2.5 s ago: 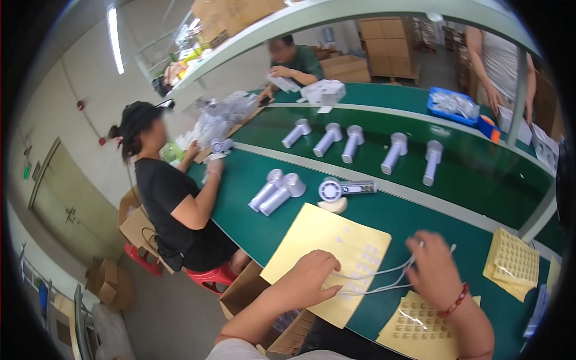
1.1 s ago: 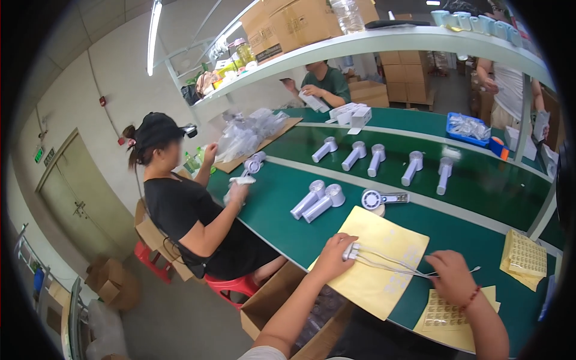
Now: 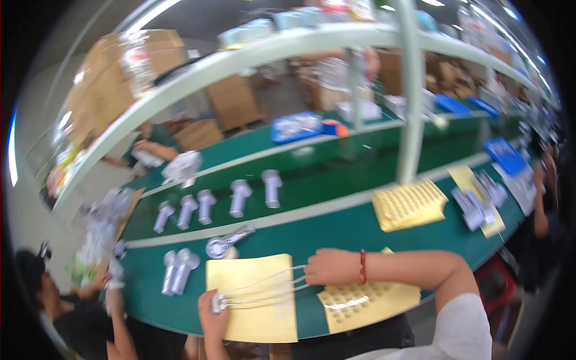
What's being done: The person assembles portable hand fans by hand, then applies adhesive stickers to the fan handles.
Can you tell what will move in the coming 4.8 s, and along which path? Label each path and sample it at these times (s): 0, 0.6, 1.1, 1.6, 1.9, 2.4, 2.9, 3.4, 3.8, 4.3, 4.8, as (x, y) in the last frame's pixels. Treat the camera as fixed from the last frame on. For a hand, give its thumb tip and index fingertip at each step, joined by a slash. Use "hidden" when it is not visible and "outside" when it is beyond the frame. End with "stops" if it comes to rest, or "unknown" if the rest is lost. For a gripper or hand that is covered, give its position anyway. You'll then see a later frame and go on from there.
lavender hand fan: (470, 209) (470, 209) (443, 219) (387, 260) (346, 230) (324, 236) (331, 244) (327, 241) (325, 243) (323, 244) (321, 255)
lavender hand fan: (481, 207) (481, 207) (481, 207) (481, 207) (483, 208) (440, 215) (350, 223) (351, 223) (346, 230) (346, 232) (347, 241)
left hand: (224, 307)/(216, 293) (233, 311)/(218, 290) (268, 304)/(259, 277) (368, 284)/(364, 275) (348, 247)/(346, 236) (337, 248)/(332, 233) (342, 261)/(335, 238) (340, 259)/(328, 243) (334, 254)/(330, 247) (333, 254)/(328, 243) (326, 254)/(322, 230)
right hand: (321, 279)/(318, 279) (451, 229)/(462, 203) (451, 242)/(447, 214) (428, 266)/(426, 228) (486, 234)/(493, 204) (456, 220)/(458, 202) (357, 236)/(362, 218) (351, 249)/(347, 238) (346, 247)/(344, 247) (348, 240)/(346, 248) (355, 239)/(336, 222)

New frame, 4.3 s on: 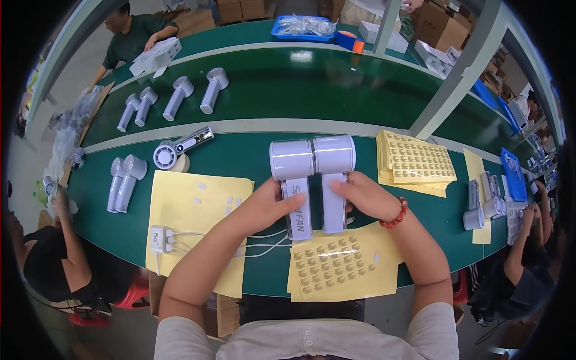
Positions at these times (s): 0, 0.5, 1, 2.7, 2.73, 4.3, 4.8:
lavender hand fan: (294, 180) (291, 200) (291, 211) (244, 147) (245, 147) (243, 152) (243, 152)
lavender hand fan: (334, 175) (333, 197) (334, 206) (279, 147) stops
lavender hand fan: (488, 197) (488, 197) (488, 197) (488, 197) (488, 197) hidden (324, 250)
lavender hand fan: (497, 195) (497, 195) (497, 195) hidden hidden hidden (325, 287)
left hand: (305, 195)/(302, 175) (296, 192)/(298, 160) (289, 205)/(299, 203) (239, 149)/(234, 133) (238, 149)/(234, 133) (275, 152)/(273, 142) (318, 281)/(344, 218)
right hand: (330, 182)/(324, 188) (341, 185)/(323, 155) (341, 190)/(334, 172) (496, 169)/(504, 170) (494, 177)/(503, 180) unknown

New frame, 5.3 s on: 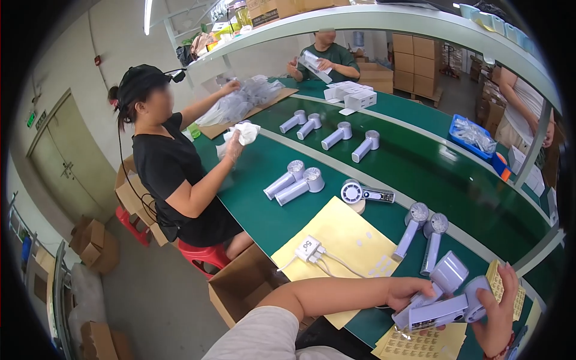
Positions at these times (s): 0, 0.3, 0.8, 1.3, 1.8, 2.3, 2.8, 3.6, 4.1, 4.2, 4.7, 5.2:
lavender hand fan: (436, 286) (437, 278) (438, 282) (433, 281) (438, 285) (436, 285) (438, 284) (437, 302) (431, 306) (434, 304) (448, 271) (442, 261)
lavender hand fan: (450, 308) (453, 296) (449, 293) (449, 295) (455, 298) (453, 298) (455, 298) (457, 313) (453, 319) (452, 317) (469, 291) (474, 289)
left hand: (432, 294)/(451, 300) (438, 304)/(450, 290) (441, 296)/(442, 278) (438, 279)/(435, 287) (436, 289)/(436, 290) (433, 292)/(427, 289) (432, 303)/(435, 294) (431, 306)/(457, 286) (424, 316)/(434, 326) (424, 311)/(434, 316) (436, 269)/(437, 271) (433, 264)/(442, 268)
right hand: (481, 313)/(483, 290) (470, 297)/(492, 262) (452, 298)/(447, 286) (446, 304)/(447, 291) (447, 310)/(454, 289) (445, 310)/(452, 288) (444, 311)/(454, 287) (451, 316)/(463, 298) (449, 327)/(449, 326) (452, 321)/(453, 317) (479, 297)/(465, 286) (473, 291)/(470, 268)

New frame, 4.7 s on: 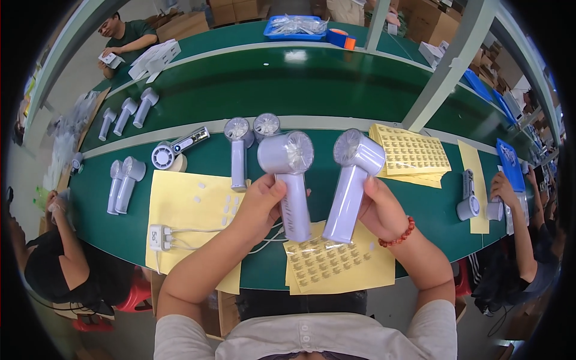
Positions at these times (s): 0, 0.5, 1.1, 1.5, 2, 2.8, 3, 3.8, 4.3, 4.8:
lavender hand fan: (290, 178) (269, 172) (298, 241) (302, 229) (301, 220) (303, 240) (313, 234) (351, 145) (339, 140) (339, 140)
lavender hand fan: (352, 178) (356, 173) (319, 159) (307, 149) stops
lavender hand fan: (468, 198) (468, 198) (468, 198) (468, 198) (468, 198) (468, 198) (468, 198) (468, 198) (468, 198) (465, 214)
left hand: (281, 180)/(297, 176) (272, 178)/(298, 171) (311, 229)/(313, 214) (315, 233)/(315, 204) (319, 231)/(310, 205) (312, 236)/(314, 217) (312, 234)/(315, 212) (324, 227)/(318, 196) (315, 221)/(321, 194) (316, 242)/(327, 214)
right hand: (369, 179)/(346, 173) (354, 178)/(337, 152) (326, 150)/(337, 134) (309, 294)/(329, 211) (313, 247)/(334, 192) (328, 295)/(361, 213) (310, 279)/(340, 200) (346, 137)/(351, 150) (445, 165)/(460, 160) (477, 227)/(482, 202)

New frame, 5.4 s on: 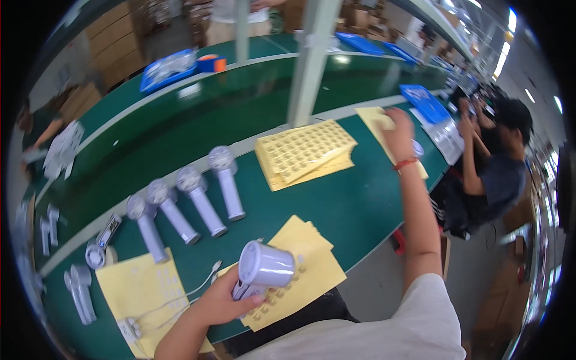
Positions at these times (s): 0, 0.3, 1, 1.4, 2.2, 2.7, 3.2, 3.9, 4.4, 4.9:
lavender hand fan: (261, 268) (262, 260) (233, 240) (212, 241) (221, 253) (212, 284) (215, 282) (212, 270) (191, 237) (194, 261)
lavender hand fan: (413, 147) (412, 146) (295, 166) (241, 204) (267, 231) (255, 262) (254, 257) (260, 214) (253, 195) (260, 167)
left hand: (263, 301)/(261, 272) (264, 286)/(253, 251) (249, 265)/(232, 232) (228, 255)/(221, 226) (243, 277)/(239, 257) (221, 276)/(207, 247) (226, 276)/(227, 286) (216, 265)/(189, 244) (185, 245)/(208, 225) (189, 275)/(216, 267)
right hand: (382, 124)/(387, 113) (408, 142)/(413, 134) (311, 189)/(298, 149) (250, 223)/(238, 203) (260, 259)/(246, 231) (260, 259)/(242, 257) (261, 258)/(256, 271) (249, 241)/(247, 207) (250, 204)/(231, 195) (253, 175)/(258, 154)

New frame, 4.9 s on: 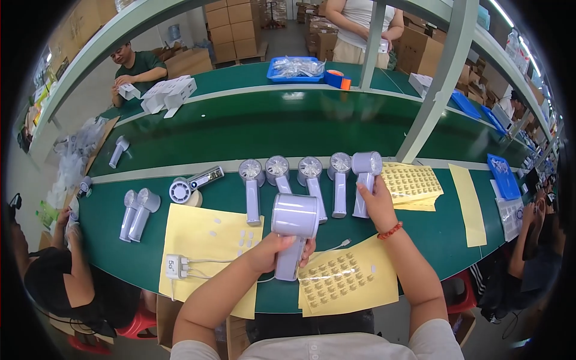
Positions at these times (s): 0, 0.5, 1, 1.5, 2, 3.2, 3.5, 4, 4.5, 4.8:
lavender hand fan: (292, 230) (326, 260) (327, 253) (326, 251) (311, 231) (307, 229) (306, 228) (254, 193) (217, 191) hidden
small lavender oval sticker: (373, 269) (373, 269) (376, 267) (372, 273) (357, 277) (315, 269) (313, 268) (350, 269) (392, 262) (365, 252)
left hand: (291, 238)/(308, 244) (326, 266)/(335, 265) (330, 257)/(336, 256) (329, 249)/(337, 256) (308, 220)/(329, 234) (303, 216)/(324, 230) (304, 214)/(323, 229) (253, 181)/(266, 193) (222, 196)/(199, 181) (254, 183)/(234, 178)
right hand: (358, 185)/(366, 170) (363, 198)/(369, 177) (375, 271)/(377, 264) (374, 274)/(377, 271) (360, 278)/(363, 273) (319, 271)/(323, 266) (317, 270)/(320, 265) (354, 270)/(357, 266) (391, 264)/(395, 261) (368, 254)/(372, 252)

